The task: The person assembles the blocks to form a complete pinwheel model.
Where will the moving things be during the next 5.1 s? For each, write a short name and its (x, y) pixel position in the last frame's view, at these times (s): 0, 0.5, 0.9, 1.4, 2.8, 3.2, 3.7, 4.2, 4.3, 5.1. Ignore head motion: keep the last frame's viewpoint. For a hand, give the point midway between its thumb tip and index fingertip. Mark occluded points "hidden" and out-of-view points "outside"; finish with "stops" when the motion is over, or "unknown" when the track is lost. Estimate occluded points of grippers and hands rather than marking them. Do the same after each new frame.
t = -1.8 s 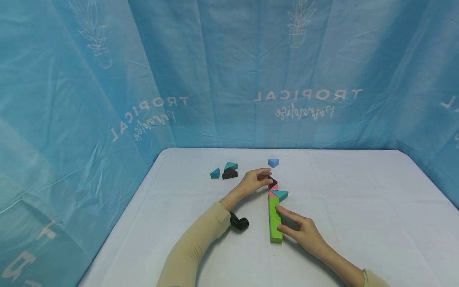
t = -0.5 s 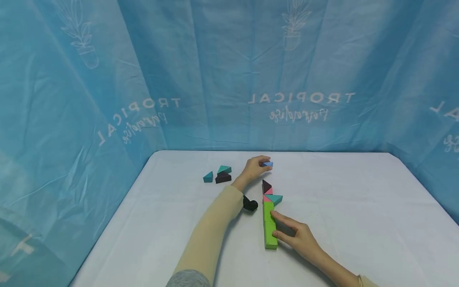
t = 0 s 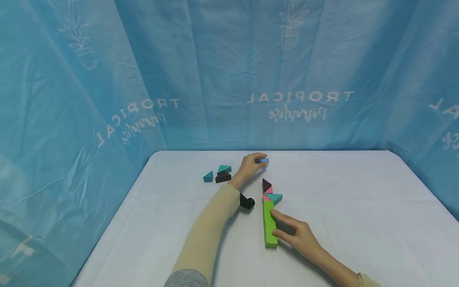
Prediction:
light blue triangular block: (264, 161) (257, 164) (255, 173) (255, 183) (251, 186) stops
left hand: (262, 159) (255, 162) (252, 172) (252, 182) (250, 184) (252, 183) (248, 181) (244, 184) (244, 185) (248, 187)

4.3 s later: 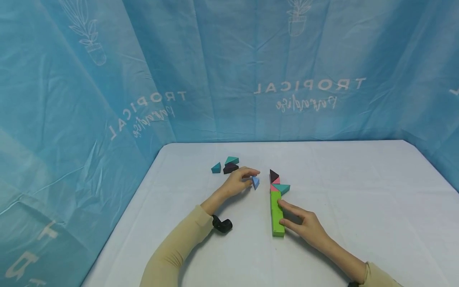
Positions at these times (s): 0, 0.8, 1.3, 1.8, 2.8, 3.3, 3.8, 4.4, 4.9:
light blue triangular block: (255, 182) (258, 181) (264, 180) stops
left hand: (251, 177) (255, 178) (261, 177) (259, 176) (261, 176) (256, 171) (228, 150) (222, 156) (225, 156)

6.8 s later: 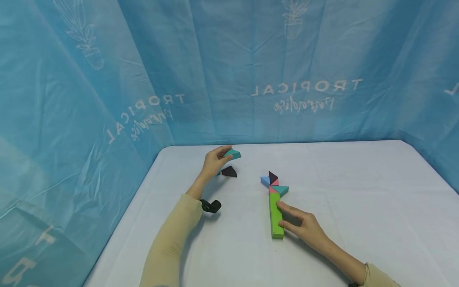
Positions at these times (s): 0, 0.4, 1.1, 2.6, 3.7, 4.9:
large turquoise triangular block: (233, 154) (250, 167) (254, 182) (262, 183) stops
left hand: (228, 151) (245, 164) (250, 178) (257, 180) (213, 163) (213, 164)

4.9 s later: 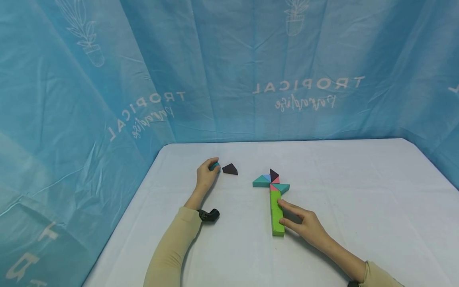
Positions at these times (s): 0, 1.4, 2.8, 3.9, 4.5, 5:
small teal triangular block: (214, 166) (248, 162) (253, 199) (252, 196) stops
left hand: (214, 162) (248, 162) (252, 197) (252, 193) (248, 193) (247, 194)

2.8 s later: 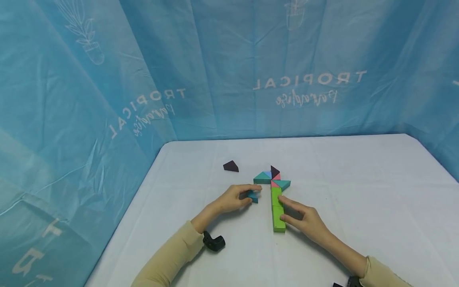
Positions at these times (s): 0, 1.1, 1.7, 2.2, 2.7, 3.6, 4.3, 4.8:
small teal triangular block: (253, 196) (252, 192) (253, 192) (253, 192) (263, 187) (263, 187) (261, 190) (262, 190)
left hand: (252, 194) (252, 190) (249, 190) (247, 190) (256, 183) (259, 184) (255, 189) (256, 188)

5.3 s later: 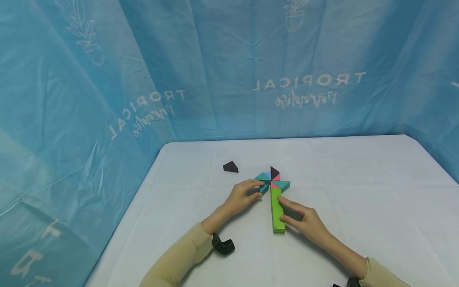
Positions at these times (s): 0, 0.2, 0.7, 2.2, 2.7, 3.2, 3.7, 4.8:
dark brown triangular block: (230, 167) (230, 167) (230, 167) (233, 167) (234, 167) (236, 167) (237, 169) (256, 163)
left hand: (258, 189) (261, 187) (263, 187) (226, 163) (226, 165) (229, 168) (232, 170) (251, 165)

